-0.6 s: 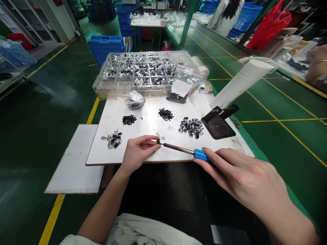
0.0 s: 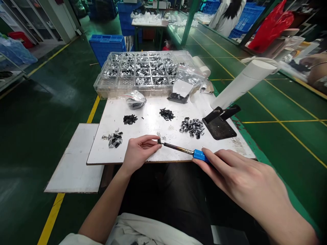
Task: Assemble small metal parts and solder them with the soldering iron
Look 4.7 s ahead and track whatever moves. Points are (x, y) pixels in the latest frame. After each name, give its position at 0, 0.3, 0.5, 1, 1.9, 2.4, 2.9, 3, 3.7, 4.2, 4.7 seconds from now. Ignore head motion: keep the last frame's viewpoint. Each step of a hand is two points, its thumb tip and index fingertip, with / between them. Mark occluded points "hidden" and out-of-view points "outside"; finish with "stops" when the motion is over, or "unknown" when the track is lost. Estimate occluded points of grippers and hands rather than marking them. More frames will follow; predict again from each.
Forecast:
blue-handled soldering iron: (199, 155) (198, 157) (198, 156) (214, 153) (231, 136) (212, 162) (200, 161) (200, 160) (197, 159) (246, 148) (226, 133)
right hand: (200, 162)/(206, 153) (200, 163)/(207, 158) (200, 163)/(210, 162) (222, 160)/(220, 149) (232, 141)/(236, 137) (224, 178)/(216, 162) (206, 170)/(201, 156) (205, 170)/(202, 154) (203, 169)/(200, 155) (251, 158)/(254, 151) (228, 138)/(231, 135)

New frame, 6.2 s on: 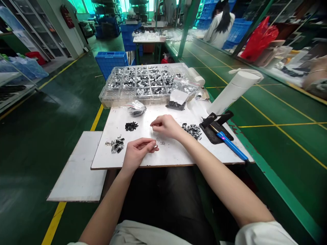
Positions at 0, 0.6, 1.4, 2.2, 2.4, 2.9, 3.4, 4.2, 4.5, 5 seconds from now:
tiny black pin: (151, 126) (160, 144) hidden hidden hidden hidden hidden hidden hidden hidden
left hand: (156, 142)/(156, 142) (159, 148)/(153, 138) (160, 149)/(159, 143) (160, 147)/(159, 140) (161, 148)/(160, 141) (161, 148)/(159, 140) (161, 148)/(160, 141) (159, 147)/(159, 145) stops
right hand: (155, 128)/(150, 128) (161, 147)/(160, 143) (160, 148)/(161, 145) (161, 147)/(158, 143) (161, 145)/(159, 144) (162, 148)/(157, 144) (161, 149)/(156, 144) (162, 147)/(160, 145) (163, 147)/(160, 147) (162, 148)/(158, 145)

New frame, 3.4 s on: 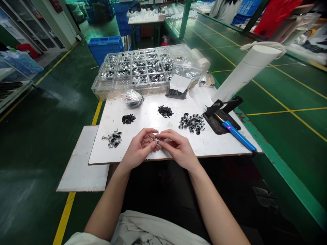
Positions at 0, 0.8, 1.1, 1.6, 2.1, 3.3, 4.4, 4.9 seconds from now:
blue-handled soldering iron: (228, 126) (228, 126) (228, 126) (228, 126) (228, 126) (228, 126) (194, 161) (192, 159)
right hand: (159, 142)/(154, 137) (161, 140)/(159, 138) (161, 140)/(158, 140) (161, 142)/(156, 138) (162, 140)/(156, 137) (226, 128)/(231, 125) (197, 169)/(196, 154) (195, 166)/(194, 155)

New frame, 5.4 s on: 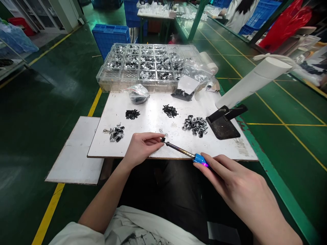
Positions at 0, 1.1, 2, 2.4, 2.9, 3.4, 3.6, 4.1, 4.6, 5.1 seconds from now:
blue-handled soldering iron: (200, 160) (199, 158) (199, 157) (199, 157) (197, 158) (224, 152) (256, 153) (232, 132) stops
small black and chrome part: (163, 140) (162, 139) (161, 138) (161, 138) (161, 138) (161, 137) (162, 138) (162, 138) (171, 141) (194, 121)
left hand: (166, 144)/(165, 135) (165, 144)/(165, 135) (164, 142)/(164, 134) (165, 142)/(164, 135) (165, 142)/(164, 135) (165, 142)/(164, 135) (165, 142)/(164, 135) (164, 143)/(164, 136) (175, 144)/(173, 137) (197, 124)/(197, 118)
right hand: (202, 167)/(200, 157) (199, 164)/(202, 153) (200, 163)/(204, 152) (200, 163)/(203, 153) (200, 163)/(202, 155) (227, 159)/(227, 152) (252, 155)/(258, 155) (231, 136)/(234, 131) (208, 147)/(205, 143) (205, 146)/(204, 145)

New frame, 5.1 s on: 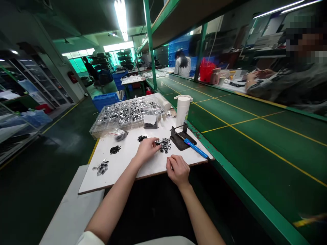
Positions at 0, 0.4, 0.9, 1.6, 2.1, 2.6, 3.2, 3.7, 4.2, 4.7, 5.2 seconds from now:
small chrome metal clip: hidden hidden hidden (106, 163) (134, 158) (135, 159) (134, 158) (134, 157) (134, 158) stops
small black insert piece: hidden hidden hidden hidden hidden (144, 143) (140, 138) (136, 143) (139, 157) stops
left hand: (160, 145)/(160, 140) (114, 149)/(115, 148) (109, 163)/(108, 161) (111, 160)/(113, 160) (135, 159)/(136, 156) (135, 161)/(136, 159) (136, 159)/(134, 158) (134, 159)/(134, 155) (136, 161)/(135, 158) stops
right hand: (169, 160)/(167, 159) (168, 161)/(167, 161) (168, 160)/(167, 161) (167, 160)/(165, 160) (147, 144)/(146, 148) (146, 144)/(146, 148) (141, 138)/(141, 140) (138, 144)/(138, 144) (140, 157)/(139, 157) (138, 161)/(137, 160) (139, 158)/(139, 158)

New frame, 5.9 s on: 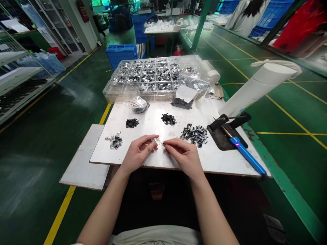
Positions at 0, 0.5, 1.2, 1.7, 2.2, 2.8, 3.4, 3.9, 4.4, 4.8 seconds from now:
small chrome metal clip: (156, 142) (156, 144) (158, 145) (157, 142) (158, 144) (159, 145) stops
left hand: (157, 143)/(160, 137) (159, 147)/(158, 142) (160, 147)/(160, 142) (158, 144)/(156, 140) (159, 146)/(159, 142) (161, 149)/(161, 143) (161, 149)/(163, 144) (161, 149)/(160, 144) (159, 150)/(161, 145) (158, 149)/(161, 144)
right hand: (165, 145)/(163, 144) (164, 148)/(162, 145) (164, 149)/(162, 148) (164, 148)/(163, 147) (165, 148)/(161, 147) (163, 148)/(161, 146) (162, 148)/(160, 148) (162, 148)/(159, 148) stops

